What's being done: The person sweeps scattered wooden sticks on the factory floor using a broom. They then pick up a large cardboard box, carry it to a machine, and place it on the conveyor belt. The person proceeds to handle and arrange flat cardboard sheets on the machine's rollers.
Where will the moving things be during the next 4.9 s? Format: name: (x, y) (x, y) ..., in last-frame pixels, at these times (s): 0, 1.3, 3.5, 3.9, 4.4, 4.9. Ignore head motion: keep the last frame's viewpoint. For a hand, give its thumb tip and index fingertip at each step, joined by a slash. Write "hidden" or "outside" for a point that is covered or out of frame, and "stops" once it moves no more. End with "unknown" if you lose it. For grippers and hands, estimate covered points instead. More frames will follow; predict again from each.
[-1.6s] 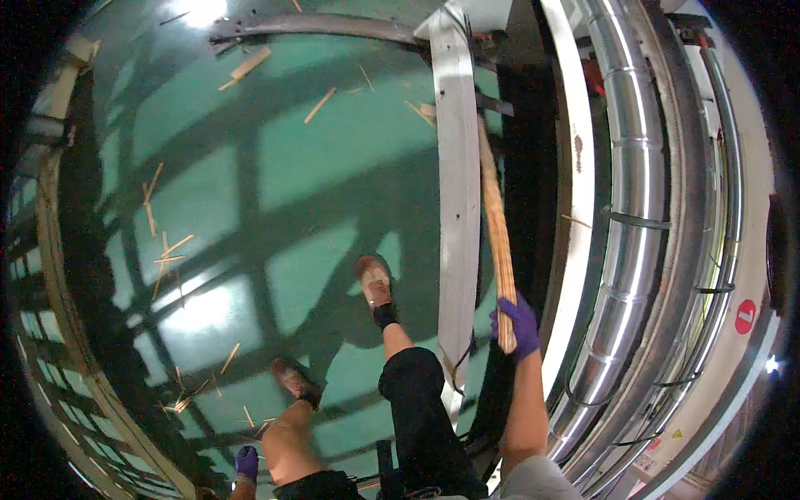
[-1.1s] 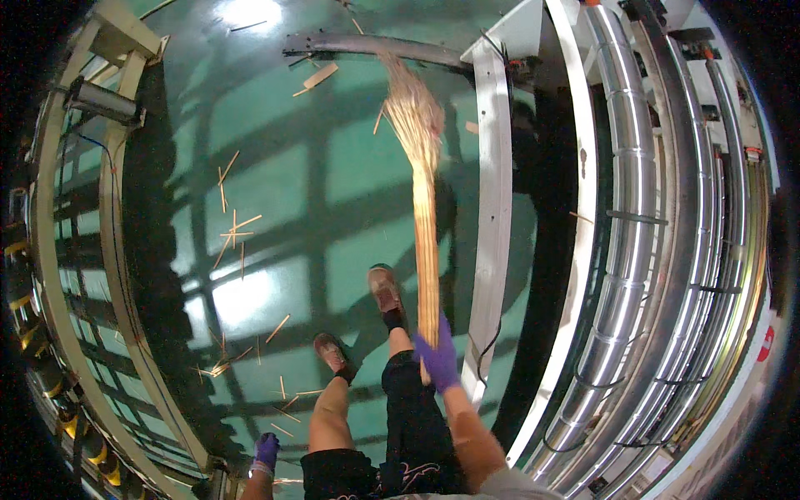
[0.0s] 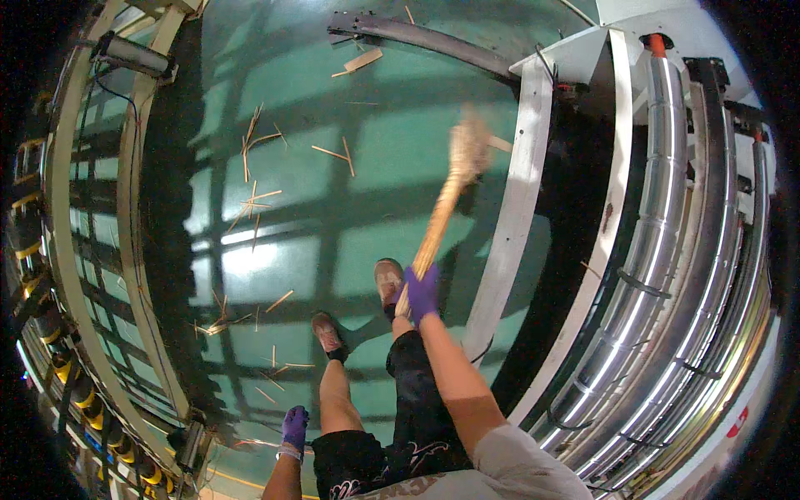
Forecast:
short straw hand broom: (446, 203) (195, 201) (93, 236) (108, 304) (114, 299) (99, 259)
left hand: (299, 408)/(304, 413) (321, 430)/(324, 425) (268, 369)/(271, 363) (230, 297)/(233, 292) (270, 311)/(273, 310) (331, 312)/(333, 308)
right hand: (407, 269)/(422, 262) (224, 232)/(234, 225) (94, 231)/(100, 229) (93, 291)/(98, 287) (111, 291)/(114, 287) (100, 244)/(103, 239)

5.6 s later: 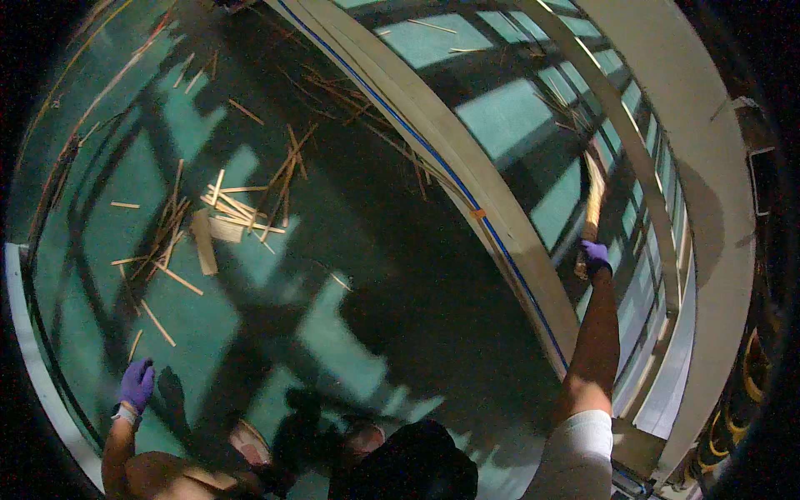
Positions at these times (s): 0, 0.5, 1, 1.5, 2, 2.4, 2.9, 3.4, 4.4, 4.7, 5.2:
short straw hand broom: (594, 203) (533, 134) (462, 89) (506, 170) (516, 478) (338, 267) (104, 119) (72, 314) hidden hidden hidden
heap of thin wooden sticks: (225, 210) (225, 210) (225, 210) (225, 210) (225, 210) (225, 210) (106, 185) (69, 131) (95, 85) (93, 74) (112, 75)
left hand: (149, 370)/(148, 363) (158, 361)/(155, 350) (158, 387)/(156, 376) (138, 444)/(138, 438) outside unknown
right hand: (580, 239)/(580, 247) (574, 253)/(584, 222) (487, 149)/(492, 152) (534, 410)/(565, 362) outside (251, 303)/(265, 305) (88, 242)/(125, 219) (74, 390)/(86, 399) unknown

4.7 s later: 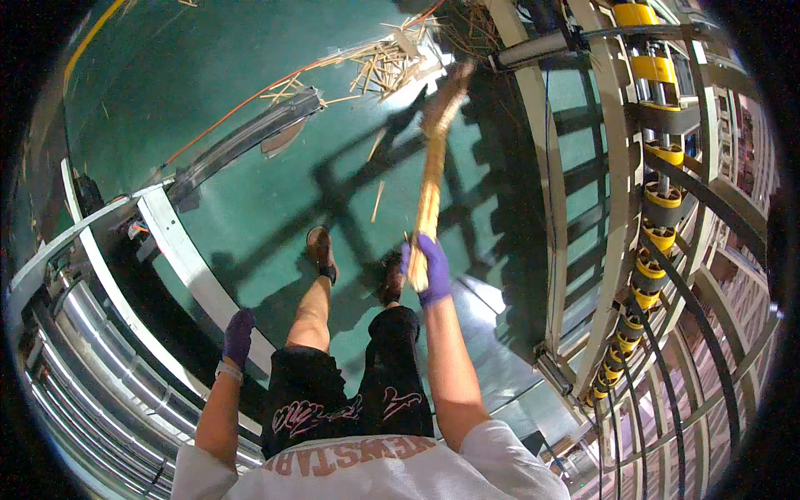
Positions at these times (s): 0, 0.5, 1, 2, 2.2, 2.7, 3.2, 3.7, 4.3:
short straw hand broom: (434, 169) (375, 240) (466, 175) (421, 98) (412, 85) (436, 48) (417, 70) (402, 47) outside
heap of thin wooden sticks: (394, 65) (389, 58) (389, 58) (389, 58) (383, 39) (396, 37) (383, 37) (383, 37) outside
left hand: (249, 319)/(250, 314) (245, 333)/(246, 326) (248, 287)/(251, 285) (246, 243)/(248, 239) (247, 249)/(248, 243) (240, 239)/(242, 236) (233, 230)/(236, 230) (219, 229)/(223, 227) (194, 191)/(200, 195)
right hand: (425, 239)/(416, 240) (358, 257)/(347, 260) (427, 242)/(431, 238) (375, 139)/(403, 134) (377, 161)/(398, 150) (410, 81)/(423, 82) (393, 98)/(388, 104) (388, 94)/(386, 100) (359, 34)/(361, 42)

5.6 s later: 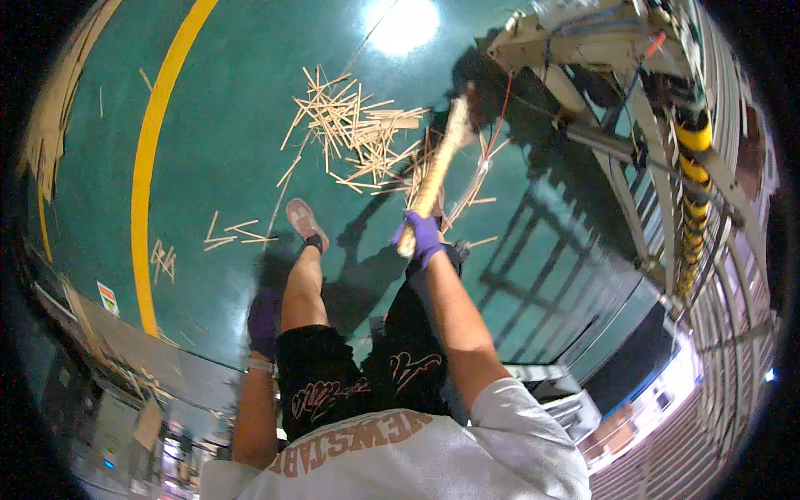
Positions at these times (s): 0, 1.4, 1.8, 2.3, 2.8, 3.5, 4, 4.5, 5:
short straw hand broom: (439, 169) (404, 338) (403, 329) (436, 300) (466, 293) (446, 238) (444, 208) (395, 286) (208, 271)
heap of thin wooden sticks: (356, 129) (356, 129) (356, 129) (356, 129) (356, 129) (356, 129) (356, 129) (356, 129) (248, 123)
left hand: (271, 302)/(273, 293) (246, 343)/(244, 338) (231, 334)/(234, 330) (230, 334)/(234, 331) (246, 335)/(250, 331) (261, 336)/(262, 331) (261, 338)/(266, 337) (254, 346)/(259, 340) (217, 353)/(222, 346)
right hand: (409, 216)/(410, 216) (373, 372)/(370, 368) (366, 377)/(369, 369) (404, 345)/(410, 339) (443, 335)/(445, 329) (423, 272)/(426, 267) (426, 241)/(434, 238) (378, 340)/(379, 338) (230, 344)/(237, 332)

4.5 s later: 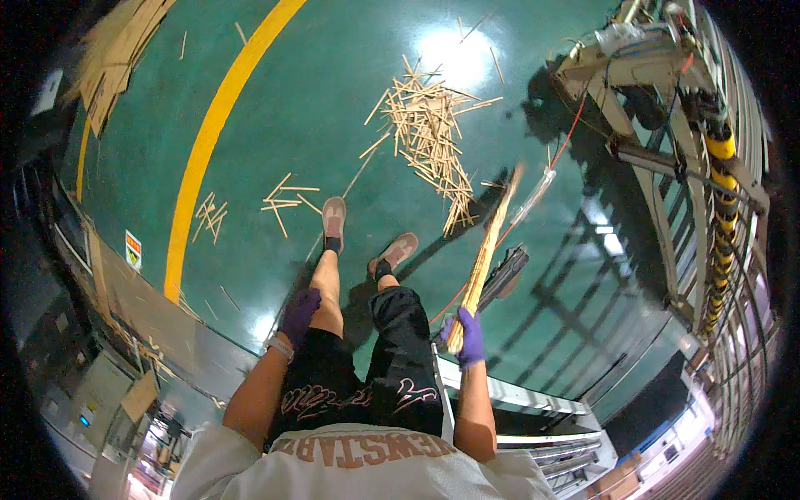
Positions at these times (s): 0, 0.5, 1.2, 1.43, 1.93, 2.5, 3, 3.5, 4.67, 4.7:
short straw hand broom: (488, 250) (292, 193) (428, 75) (293, 118) (465, 103) (156, 161) (106, 219) (189, 179) (145, 167) (142, 175)
heap of thin wooden sticks: (428, 131) (336, 93) (194, 105) (194, 105) (194, 105) (188, 118) (66, 235) hidden (87, 214) (87, 214)
left hand: (314, 297)/(319, 294) (259, 304)/(266, 299) (281, 321)/(284, 309) (296, 287)/(298, 282) (278, 307)/(279, 301) (271, 309)/(278, 310) (269, 251)/(277, 253) (147, 148)/(161, 150) (151, 314)/(155, 309) (147, 317)/(151, 312)
right hand: (462, 307)/(460, 307) (293, 280)/(304, 270) (417, 121)/(420, 123) (317, 178)/(327, 153) (475, 132)/(477, 137) (158, 199)/(162, 200) (121, 203)/(129, 204) (185, 137)/(193, 137) (146, 164)/(145, 173) (143, 172)/(141, 179)

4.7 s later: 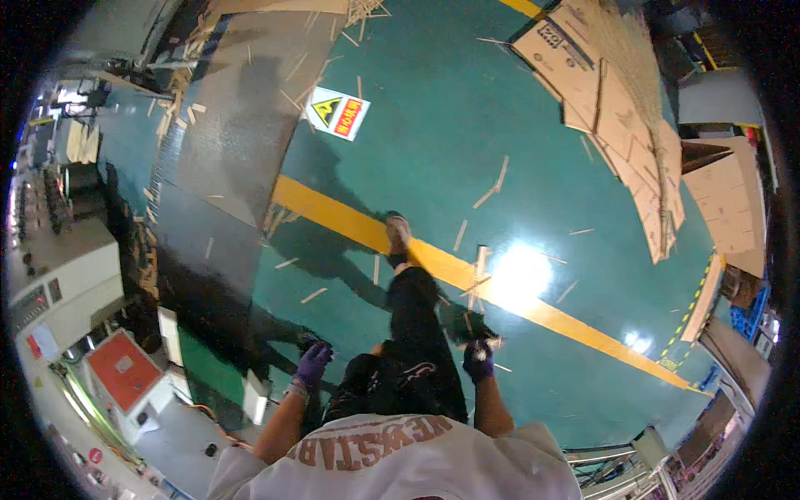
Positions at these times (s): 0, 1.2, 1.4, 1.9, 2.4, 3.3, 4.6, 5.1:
short straw hand broom: (482, 346) outside outside hidden hidden hidden (593, 13) (593, 13)
left hand: (324, 354)/(327, 348) (201, 155)/(209, 159) (201, 89)/(208, 93) (202, 73)/(207, 80) (190, 144)/(196, 147) (126, 199)/(134, 199) (234, 182)/(238, 180) (319, 233)/(326, 227)
right hand: (484, 343)/(479, 346) outside outside outside (181, 60)/(184, 65) (130, 136)/(130, 136) (195, 292)/(191, 284) (222, 352)/(220, 345)

